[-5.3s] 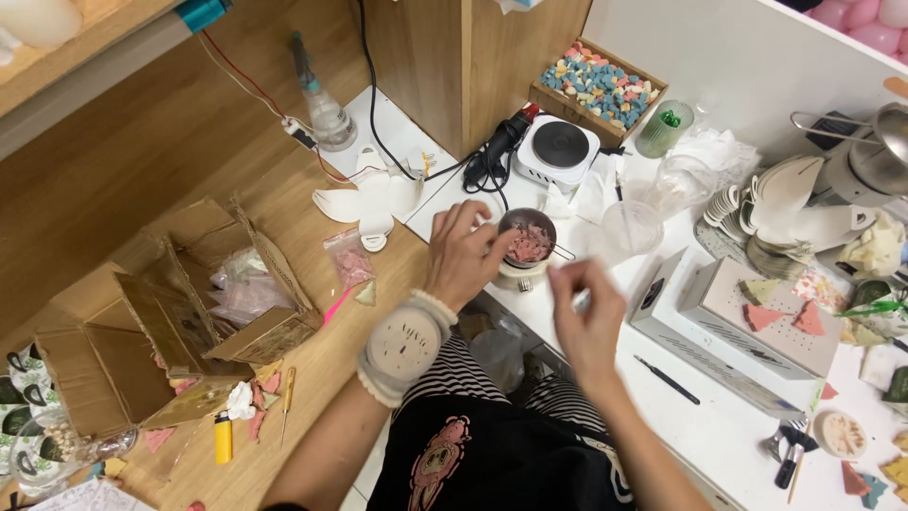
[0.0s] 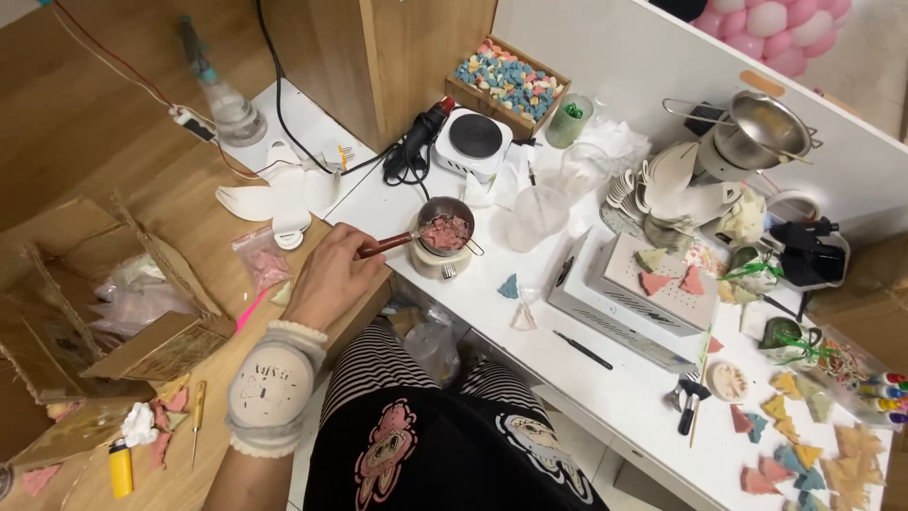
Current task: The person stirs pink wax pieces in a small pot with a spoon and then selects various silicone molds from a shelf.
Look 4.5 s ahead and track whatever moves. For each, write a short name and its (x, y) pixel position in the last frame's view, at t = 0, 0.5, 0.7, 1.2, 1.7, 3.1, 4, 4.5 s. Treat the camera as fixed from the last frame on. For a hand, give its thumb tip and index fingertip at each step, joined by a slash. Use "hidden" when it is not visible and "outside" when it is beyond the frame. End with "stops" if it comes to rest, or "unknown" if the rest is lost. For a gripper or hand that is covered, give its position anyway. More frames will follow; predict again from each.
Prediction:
left hand: (379, 260)/(371, 251) (375, 267)/(365, 259) (372, 266)/(363, 258) (377, 284)/(363, 291) (391, 248)/(377, 212) (405, 247)/(401, 254) stops

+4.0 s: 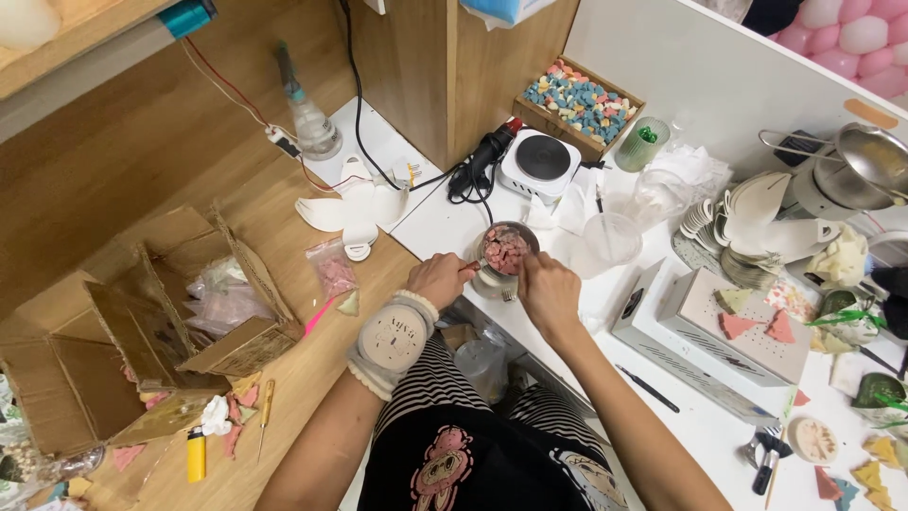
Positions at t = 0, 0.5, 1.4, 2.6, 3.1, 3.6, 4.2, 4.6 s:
small metal spoon: (521, 248) (529, 242) (518, 265) (534, 239) (538, 262) (517, 264) (522, 266) (503, 266)
right hand: (521, 260)/(528, 268) (528, 260)/(536, 275) (523, 274)/(531, 277) (545, 258)/(551, 264) (544, 283)/(555, 297) (527, 278)/(542, 291) (528, 276)/(542, 288) (510, 273)/(528, 284)

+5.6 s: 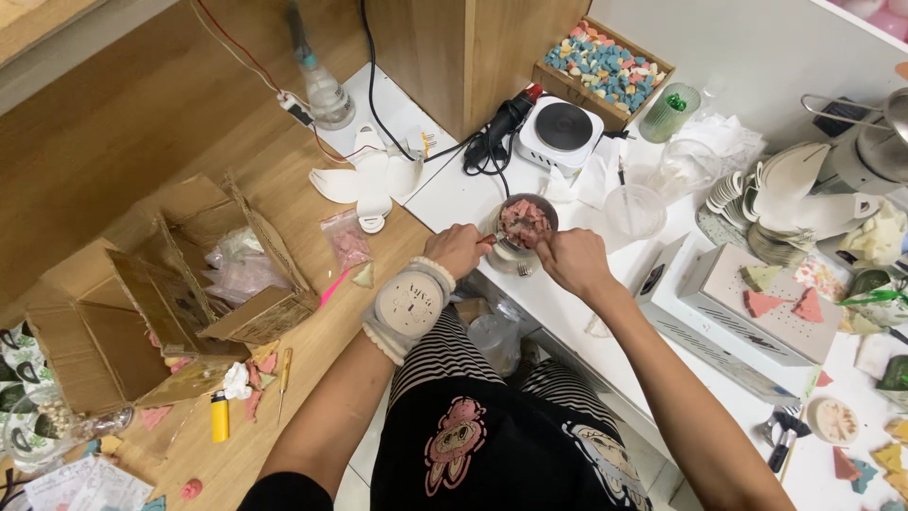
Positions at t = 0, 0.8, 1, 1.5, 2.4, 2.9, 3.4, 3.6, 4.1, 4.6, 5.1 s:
small metal spoon: (531, 233) (532, 245) (531, 229) (547, 226) (528, 230) (546, 232) (542, 227) (546, 225) (533, 223) (544, 222) (551, 218)
right hand: (540, 244)/(552, 255) (543, 260)/(559, 272) (541, 244)/(556, 257) (553, 245)/(568, 251) (539, 242)/(557, 254) (554, 248)/(570, 263) (559, 227)/(573, 240) (566, 216)/(578, 222) (545, 226)/(546, 222) (565, 203)/(565, 207) (576, 205)/(571, 209)

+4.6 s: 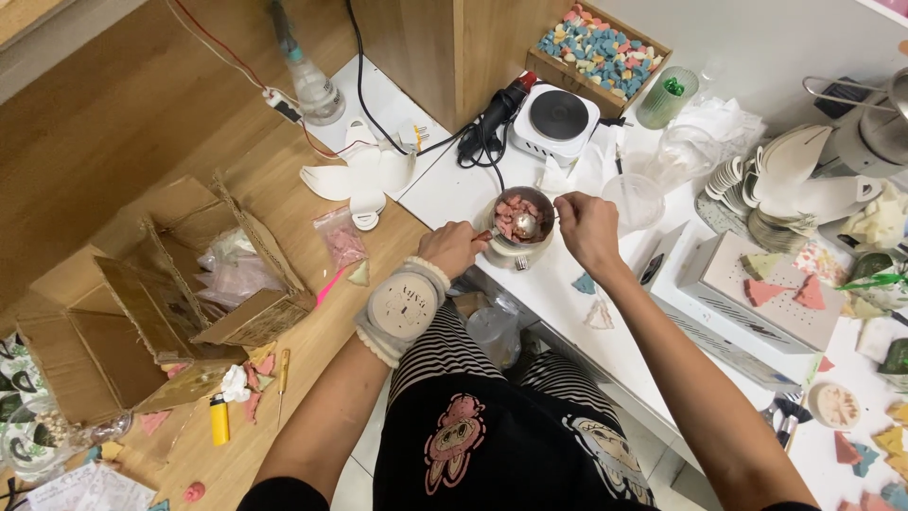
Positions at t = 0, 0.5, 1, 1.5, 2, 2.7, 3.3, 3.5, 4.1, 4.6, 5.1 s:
small metal spoon: (538, 219) (544, 215) (534, 222) (545, 217) (540, 211) (530, 220) (519, 232) (530, 210) (534, 207) (532, 207) (539, 212)
right hand: (558, 200)/(558, 203) (569, 201)/(564, 205) (552, 212)/(550, 214) (568, 200)/(566, 204) (559, 234)/(548, 219) (548, 242)/(539, 229) (539, 240)/(532, 230) (543, 228)/(537, 218) (555, 203)/(552, 201) (551, 225)/(542, 213) (554, 200)/(551, 200)

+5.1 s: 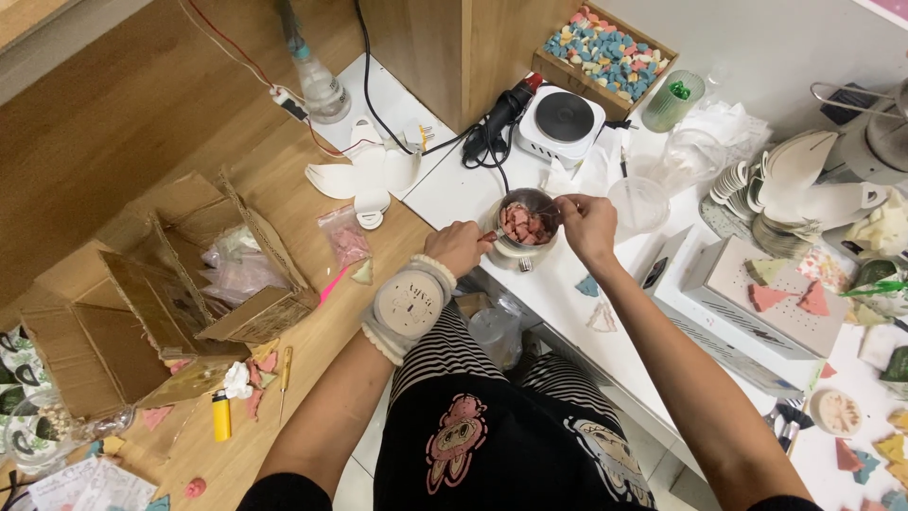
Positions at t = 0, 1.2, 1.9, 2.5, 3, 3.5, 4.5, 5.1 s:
small metal spoon: (546, 212) (551, 204) (546, 207) (526, 222) (548, 220) (549, 217) (540, 202) (545, 218)
right hand: (561, 199)/(558, 199) (566, 209)/(564, 202) (563, 232)/(553, 218) (545, 222)/(544, 216) (561, 219)/(557, 212) (571, 220)/(560, 215) (554, 220)/(549, 211) (564, 206)/(561, 206)

